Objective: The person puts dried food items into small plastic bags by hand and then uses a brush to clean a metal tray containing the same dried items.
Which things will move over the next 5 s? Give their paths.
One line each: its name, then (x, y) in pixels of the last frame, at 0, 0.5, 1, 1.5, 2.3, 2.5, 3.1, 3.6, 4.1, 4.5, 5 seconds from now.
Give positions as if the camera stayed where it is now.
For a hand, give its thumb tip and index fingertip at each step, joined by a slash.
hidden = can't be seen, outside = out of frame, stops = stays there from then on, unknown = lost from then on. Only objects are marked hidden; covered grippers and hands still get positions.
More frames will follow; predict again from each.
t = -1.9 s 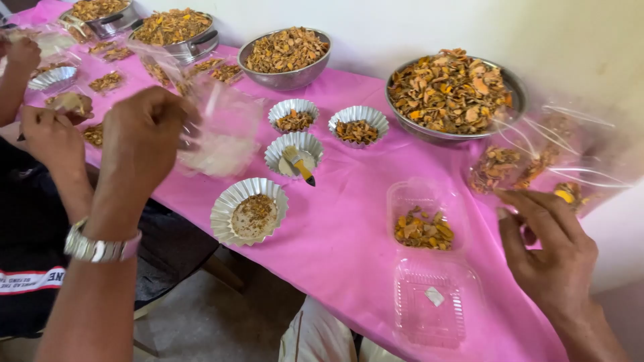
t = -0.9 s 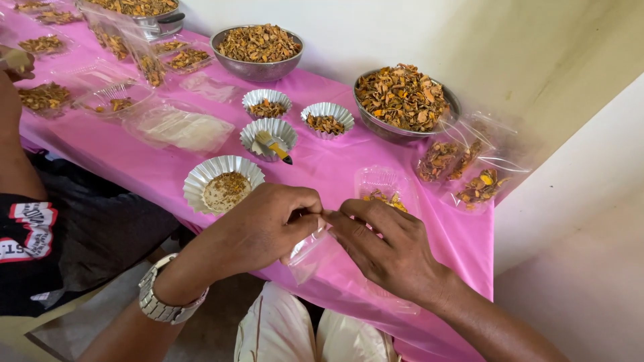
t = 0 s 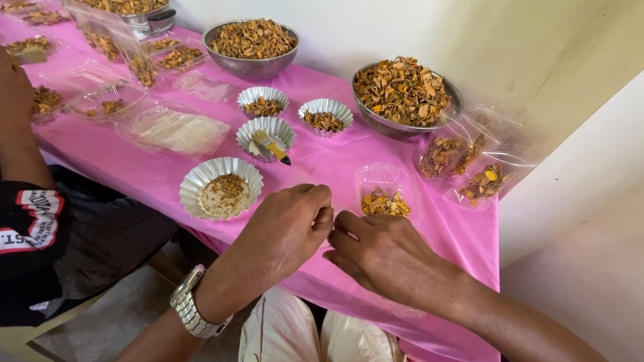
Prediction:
small clear zip bag: (330, 229) (329, 246) (340, 235) (334, 228) (358, 205) (360, 200) (358, 99) (368, 117) (371, 129) (383, 144) (379, 142)
pinch of dried orange slices: hidden hidden hidden hidden hidden hidden hidden hidden (386, 194) (405, 122) (392, 125)
left hand: (324, 213)/(317, 223) (335, 301)/(349, 206) (344, 263)/(345, 246) (340, 283)/(358, 201) (381, 236)/(384, 182) (383, 230)/(371, 193) (386, 105)/(371, 88) (388, 135)/(374, 111) (375, 151)/(374, 121) (379, 166)/(377, 144) (390, 166)/(388, 144)
right hand: (328, 250)/(339, 244) (349, 266)/(374, 266) (360, 248)/(370, 250) (358, 246)/(366, 254) (375, 227)/(396, 231) (371, 216)/(380, 209) (404, 172)/(403, 168) (384, 212)/(373, 197) (391, 200)/(386, 195) (406, 127)/(408, 119) (391, 131)/(389, 118)

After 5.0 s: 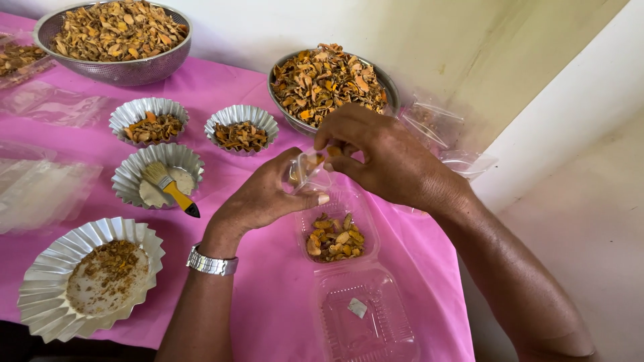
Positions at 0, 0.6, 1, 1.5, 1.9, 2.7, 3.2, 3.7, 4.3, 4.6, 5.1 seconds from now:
small clear zip bag: (311, 173) (301, 154) (303, 154) (306, 157) (309, 160) (315, 172) (309, 166) (306, 160) (300, 150) (301, 152) (305, 156)
pinch of dried orange slices: hidden hidden (338, 225) (330, 214) (355, 140) (326, 163) (320, 145) hidden hidden hidden hidden
pinch of dried orange slices: hidden hidden hidden hidden hidden hidden hidden hidden hidden (344, 219) (361, 145)
left hand: (331, 205)/(323, 171) (319, 185)/(307, 152) (324, 183)/(310, 149) (316, 186)/(303, 154) (320, 189)/(308, 157) (325, 201)/(318, 169) (320, 194)/(308, 153) (314, 190)/(307, 155) (319, 183)/(298, 132) (311, 183)/(299, 143) (316, 185)/(297, 140)
right hand: (325, 163)/(319, 147) (346, 253)/(326, 222) (340, 238)/(329, 224) (333, 219)/(328, 207) (347, 151)/(351, 132) (336, 159)/(329, 155) (319, 151)/(311, 138) (338, 150)/(330, 141) (343, 249)/(333, 229) (343, 228)/(332, 216) (364, 156)/(357, 133)

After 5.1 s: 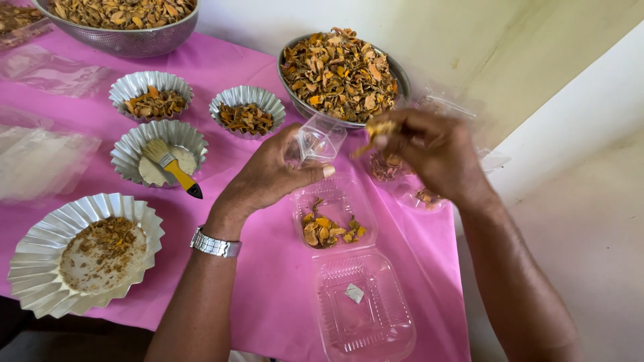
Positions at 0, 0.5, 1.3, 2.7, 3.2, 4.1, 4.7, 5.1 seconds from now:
pinch of dried orange slices: (375, 134) (337, 132) hidden hidden hidden hidden hidden hidden
pinch of dried orange slices: hidden hidden hidden (326, 222) (352, 159) hidden hidden hidden
pinch of dried orange slices: hidden hidden hidden hidden hidden hidden (317, 227) (341, 182)
left hand: (326, 172)/(308, 125) (333, 172)/(329, 148) (334, 177)/(306, 167) (325, 159)/(318, 125) (319, 170)/(304, 123) (325, 170)/(306, 121) (327, 164)/(317, 129) (324, 167)/(312, 132)
right hand: (378, 145)/(372, 121) (341, 135)/(322, 123) (338, 132)/(329, 129) (329, 230)/(327, 226) (354, 169)/(355, 152) (334, 206)/(328, 188) (321, 235)/(311, 220) (344, 189)/(335, 175)

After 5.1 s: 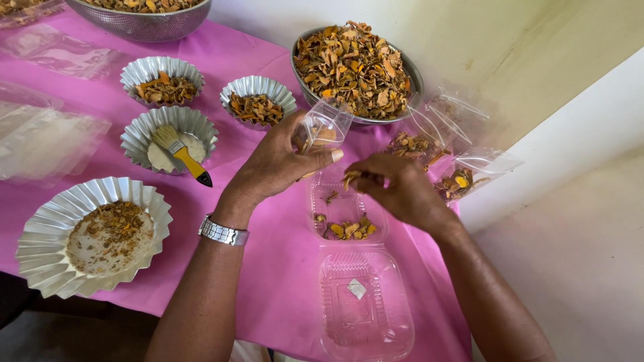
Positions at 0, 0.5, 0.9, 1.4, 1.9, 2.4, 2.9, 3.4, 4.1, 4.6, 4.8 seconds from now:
pinch of dried orange slices: (352, 178) (362, 104) (346, 128) (324, 138) (322, 134) (320, 135) (322, 135) (324, 134) (321, 133) hidden hidden
pinch of dried orange slices: hidden hidden hidden hidden hidden hidden hidden (330, 225) (342, 209) (359, 107) hidden
left hand: (339, 161)/(328, 125) (345, 165)/(322, 117) (346, 165)/(318, 119) (342, 161)/(327, 117) (344, 157)/(317, 109) (344, 165)/(308, 114) (346, 157)/(319, 115) (350, 158)/(332, 137) (345, 154)/(329, 131) (343, 165)/(331, 121) (347, 166)/(336, 123)
right hand: (355, 185)/(346, 170) (360, 112)/(363, 89) (351, 124)/(335, 109) (372, 130)/(363, 120) (359, 239)/(353, 209) (347, 237)/(359, 228) (334, 229)/(337, 220) (335, 236)/(331, 215) (338, 216)/(341, 214) (365, 110)/(364, 97) (345, 116)/(338, 108)

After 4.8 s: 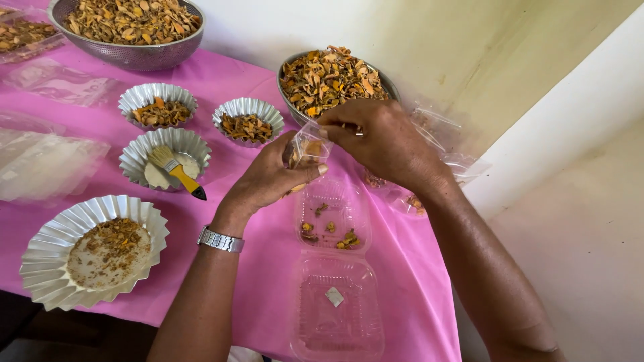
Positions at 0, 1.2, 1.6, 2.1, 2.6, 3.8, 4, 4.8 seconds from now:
pinch of dried orange slices: hidden hidden hidden hidden hidden (311, 224) (315, 217) (320, 127)
left hand: (329, 173)/(319, 136) (319, 161)/(310, 138) (323, 165)/(308, 135) (321, 169)/(312, 145) (318, 164)/(303, 133) (322, 159)/(308, 147) (321, 160)/(309, 148) (325, 171)/(316, 148)
right hand: (325, 129)/(318, 122) (326, 211)/(332, 206) (349, 155)/(349, 141) (333, 117)/(327, 109) (317, 242)/(309, 219) (314, 235)/(316, 225) (318, 226)/(317, 218) (324, 133)/(325, 125)

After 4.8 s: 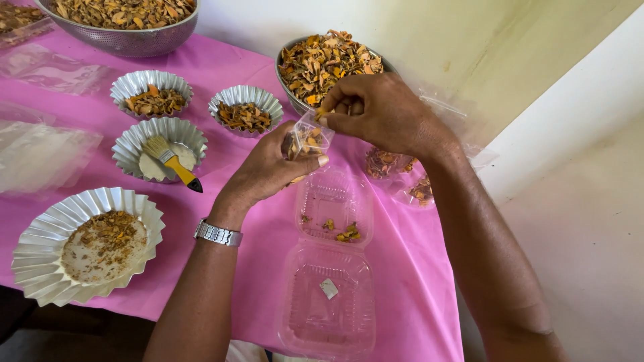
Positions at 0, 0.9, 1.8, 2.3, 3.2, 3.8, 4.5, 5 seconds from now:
right hand: (324, 121)/(326, 113) (311, 223)/(314, 214) (345, 123)/(342, 115) (334, 122)/(332, 118) (335, 229)/(328, 219) (354, 169)/(355, 157) (327, 114)/(322, 109) (360, 216)/(360, 200)

